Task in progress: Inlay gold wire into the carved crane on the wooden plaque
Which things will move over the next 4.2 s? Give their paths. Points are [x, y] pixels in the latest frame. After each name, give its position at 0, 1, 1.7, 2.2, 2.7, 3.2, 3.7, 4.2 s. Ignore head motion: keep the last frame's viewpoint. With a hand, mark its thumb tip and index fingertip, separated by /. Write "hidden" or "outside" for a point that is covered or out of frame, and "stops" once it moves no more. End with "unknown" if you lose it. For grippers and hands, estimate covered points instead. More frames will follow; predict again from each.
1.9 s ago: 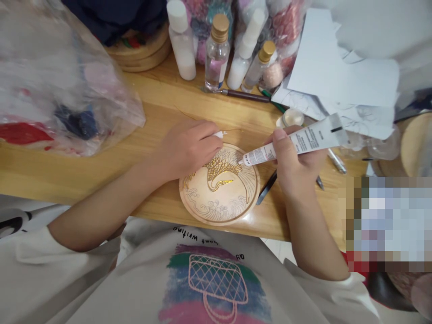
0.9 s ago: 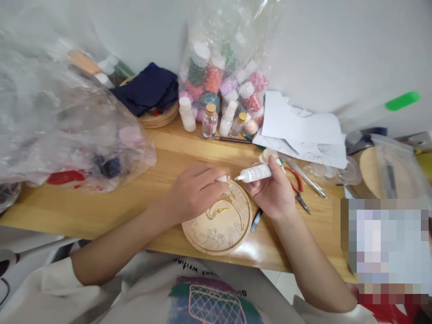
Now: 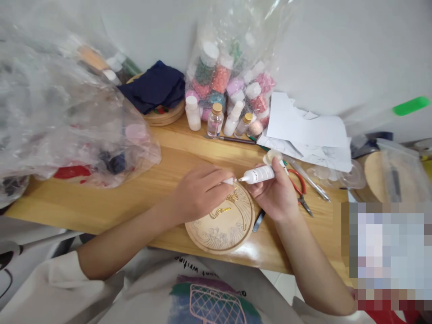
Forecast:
white glue tube: [262, 174] [274, 173] [259, 161] [246, 157] [244, 160] stops
small white glue cap: [229, 181] [227, 179] [218, 150] [212, 146] stops
short gold wire piece: hidden hidden hidden hidden hidden [236, 197] [229, 274] outside
left hand: [233, 188]/[230, 191] [228, 184]/[221, 191] [209, 170]/[210, 173] [208, 171]/[207, 172] [204, 181]/[203, 182] [238, 200]/[232, 202] [225, 288]/[214, 273] outside
right hand: [275, 150]/[258, 170] [283, 156]/[262, 168] [269, 155]/[250, 163] [253, 157]/[237, 160] [251, 164]/[242, 171] [231, 216]/[227, 194] [250, 267]/[240, 278] unknown

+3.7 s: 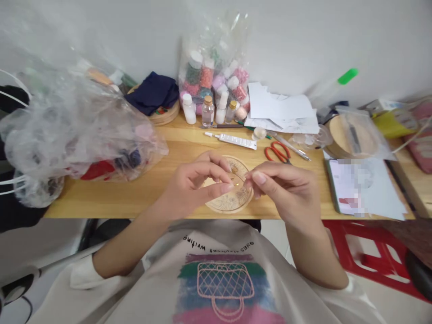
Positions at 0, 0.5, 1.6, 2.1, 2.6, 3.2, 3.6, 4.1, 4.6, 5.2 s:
short gold wire piece: [240, 184] [221, 236] hidden hidden hidden hidden hidden hidden hidden hidden
left hand: [239, 186]/[231, 190] [220, 240]/[214, 244] [228, 218]/[234, 228] [224, 184]/[228, 186] [221, 182]/[226, 183] [220, 179]/[224, 180] [220, 179]/[224, 180] [219, 177]/[223, 179] [213, 169]/[216, 170] [217, 174]/[221, 174]
right hand: [251, 176]/[246, 184] [247, 239]/[243, 239] [323, 224]/[316, 229] [272, 234]/[275, 236] [266, 240]/[270, 239] [265, 233]/[269, 233] [267, 234]/[271, 235] unknown

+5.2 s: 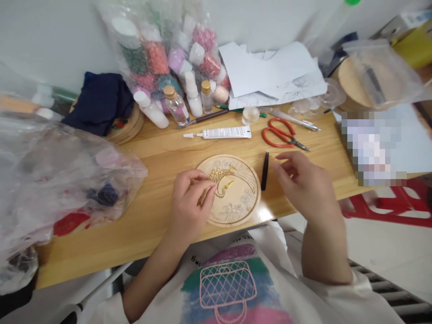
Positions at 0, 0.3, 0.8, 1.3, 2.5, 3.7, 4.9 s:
black tweezers: [265, 171] [269, 172] [236, 201] [238, 186] [251, 199] [244, 200] [270, 213]
short gold wire piece: hidden hidden hidden hidden hidden [217, 184] [231, 206]
left hand: [211, 186]/[215, 186] [211, 185]/[215, 185] [214, 186]/[217, 186] [211, 185]/[215, 186] [209, 185]/[214, 186] [213, 186]/[218, 189] [228, 221]/[233, 218]
right hand: [276, 167]/[277, 162] [270, 163]/[265, 153] [243, 198]/[244, 178] [237, 188]/[241, 191] [231, 193]/[224, 181] [226, 194]/[218, 188] [233, 206]/[235, 210]

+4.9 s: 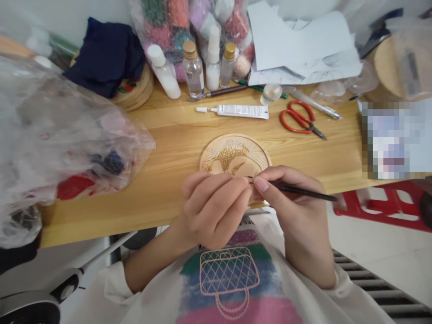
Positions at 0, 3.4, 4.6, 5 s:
black tweezers: [294, 189] [413, 291] [284, 179] [286, 181]
short gold wire piece: [250, 180] [303, 225] [242, 157] [245, 159]
left hand: [246, 194]/[252, 192] [290, 234]/[302, 241] [237, 163]/[241, 165] [240, 165]/[244, 166]
right hand: [252, 180]/[255, 184] [308, 234]/[319, 233] [255, 174]/[254, 162] [256, 175]/[255, 164]

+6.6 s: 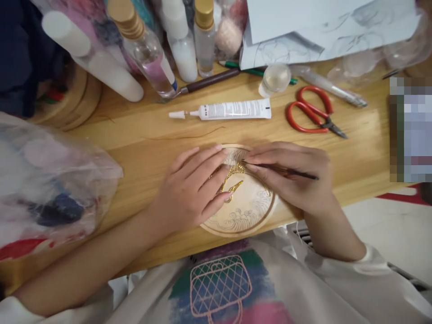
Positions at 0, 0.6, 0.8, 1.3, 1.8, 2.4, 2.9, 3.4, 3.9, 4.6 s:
black tweezers: [281, 169] [279, 170] [278, 171] [281, 169] [287, 165] [288, 163] [289, 162] [288, 162] [288, 163] [278, 166]
left hand: [230, 191]/[233, 173] [230, 192]/[233, 170] [230, 191]/[234, 170] [230, 190]/[235, 170] [229, 187]/[231, 165] [231, 192]/[236, 164] [230, 190]/[234, 165] stops
right hand: [249, 169]/[245, 166] [249, 170]/[242, 167] [249, 169]/[242, 167] [249, 168]/[246, 166] [253, 163]/[251, 162] [253, 163]/[252, 161] [255, 161]/[254, 160] [255, 161]/[254, 160] [254, 161]/[254, 160] [249, 167]/[246, 165]

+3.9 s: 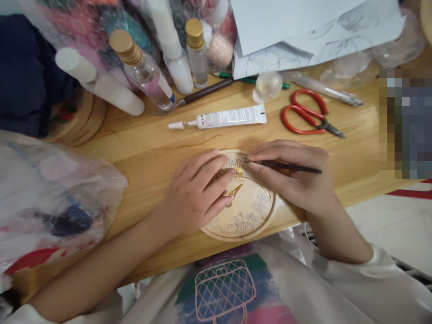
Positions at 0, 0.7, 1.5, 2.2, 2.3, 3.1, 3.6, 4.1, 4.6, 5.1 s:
black tweezers: [283, 167] [275, 171] [274, 170] [275, 169] [275, 169] [275, 170] [275, 170] [279, 168] [285, 161] [286, 157]
right hand: [251, 166]/[250, 166] [247, 172]/[243, 171] [247, 172]/[243, 171] [247, 171]/[242, 169] [246, 171]/[241, 170] [248, 172]/[243, 171] [247, 172]/[242, 170] [249, 170]/[246, 168] [252, 161]/[251, 159] [253, 160]/[253, 155]

